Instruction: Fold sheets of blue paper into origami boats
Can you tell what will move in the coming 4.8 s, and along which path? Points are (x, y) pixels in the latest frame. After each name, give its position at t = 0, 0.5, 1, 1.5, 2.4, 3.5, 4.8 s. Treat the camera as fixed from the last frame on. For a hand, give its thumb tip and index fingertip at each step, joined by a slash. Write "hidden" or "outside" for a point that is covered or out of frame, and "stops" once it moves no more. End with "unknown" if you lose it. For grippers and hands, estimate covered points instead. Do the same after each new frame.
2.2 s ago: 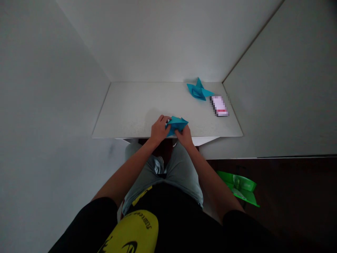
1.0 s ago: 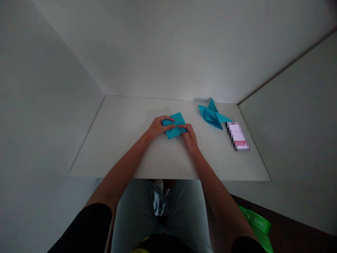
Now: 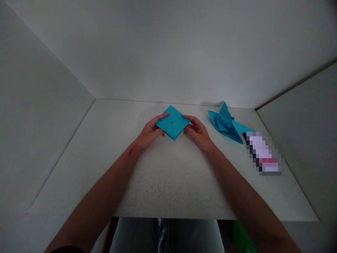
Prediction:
blue paper boat: (173, 122) (175, 125) (174, 125) (176, 120) (183, 137) (178, 133) (175, 134)
left hand: (164, 131)/(169, 115) (166, 121)/(166, 116) (169, 127)/(167, 117) (168, 124)/(170, 121) (180, 149)/(181, 126) (177, 136)/(180, 123) (171, 123)/(171, 126)
right hand: (183, 128)/(182, 118) (186, 123)/(188, 119) (181, 126)/(182, 120) (187, 123)/(186, 117) (175, 141)/(173, 116) (177, 131)/(174, 118) (180, 127)/(184, 129)

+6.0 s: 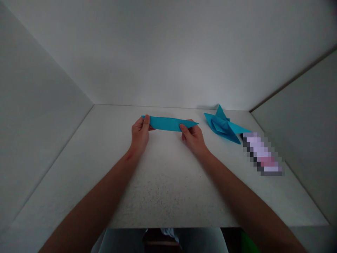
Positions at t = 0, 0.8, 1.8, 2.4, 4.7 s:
blue paper boat: (168, 124) (189, 120) (228, 127) stops
blue paper boat: (222, 128) (222, 128) (222, 128) (223, 128) (168, 134)
left hand: (148, 113)/(151, 123) (136, 113)/(147, 116) (146, 117)/(154, 122) (149, 117)/(154, 123) (156, 122)/(158, 126)
right hand: (180, 125)/(180, 126) (204, 128)/(199, 128) (180, 134)/(179, 135) (219, 131)/(221, 128) unknown

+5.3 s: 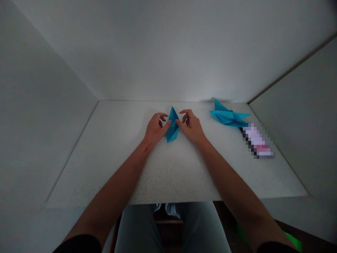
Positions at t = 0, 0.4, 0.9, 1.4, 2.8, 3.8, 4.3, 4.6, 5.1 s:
blue paper boat: (172, 125) (173, 127) (171, 123) (174, 132) (170, 114) (171, 114) (183, 114) (180, 114) (178, 122)
left hand: (170, 121)/(167, 116) (172, 126)/(168, 115) (162, 119)/(160, 109) (170, 123)/(166, 112) (155, 113)/(153, 107) (157, 116)/(158, 109) (169, 122)/(171, 114) (164, 116)/(163, 110) (169, 119)/(168, 118)
right hand: (177, 119)/(180, 114) (175, 124)/(175, 113) (177, 122)/(171, 119) (172, 121)/(171, 122) (183, 118)/(182, 120) stops

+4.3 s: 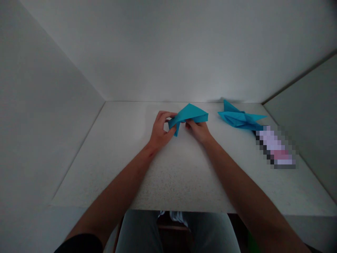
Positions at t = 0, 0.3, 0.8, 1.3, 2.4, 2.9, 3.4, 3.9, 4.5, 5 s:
blue paper boat: (189, 115) (186, 115) (183, 124) (180, 123) (186, 115) (187, 118) (179, 116) (170, 131) (171, 135) (171, 143)
left hand: (174, 124)/(176, 115) (169, 118)/(167, 112) (174, 121)/(173, 120) (171, 124)/(170, 116) (169, 114)/(170, 117) (161, 108)/(159, 113) (146, 106)/(145, 109) (170, 123)/(164, 111) (169, 117)/(163, 107) (182, 132)/(173, 119)
right hand: (184, 116)/(186, 124) (184, 120)/(187, 124) (186, 123)/(186, 123) (187, 121)/(190, 123) (192, 116)/(191, 110) (199, 116)/(192, 116) (207, 110)/(210, 108) (213, 108)/(220, 108) (174, 140)/(173, 122) (192, 114)/(184, 117)

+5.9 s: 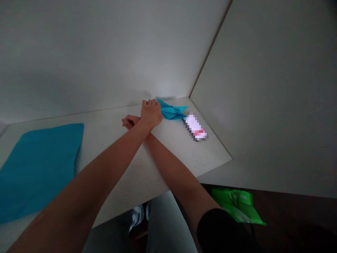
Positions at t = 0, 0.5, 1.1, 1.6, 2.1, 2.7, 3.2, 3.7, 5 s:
blue paper boat: (168, 112) (120, 100) (115, 123) (123, 129) (122, 129) (124, 127) (126, 128) (120, 119) (119, 109)
left hand: (163, 113)/(163, 108) (120, 111)/(112, 109) (113, 128)/(114, 124) (118, 125)/(119, 128) (121, 122)/(122, 115) (119, 124)/(118, 112) (121, 128)/(122, 114) (116, 118)/(112, 110) (106, 116)/(109, 110)

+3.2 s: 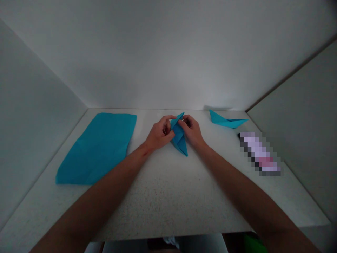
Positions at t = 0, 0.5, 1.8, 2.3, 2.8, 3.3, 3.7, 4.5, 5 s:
blue paper boat: (179, 134) (173, 123) (175, 113) (179, 115) (179, 117) (179, 123) (173, 127) (171, 136) (175, 129)
left hand: (172, 132)/(176, 119) (166, 121)/(163, 112) (159, 117)/(161, 111) (166, 118)/(165, 110) (161, 115)/(161, 111) (169, 120)/(167, 117) (164, 120)/(168, 119) (170, 122)/(168, 121) (157, 110)/(157, 114)
right hand: (177, 121)/(179, 122) (185, 118)/(187, 122) (191, 114)/(192, 117) (178, 119)/(182, 125) (183, 122)/(187, 123) (187, 115)/(190, 114) (179, 119)/(179, 117) (176, 126)/(179, 125) (183, 116)/(185, 118)

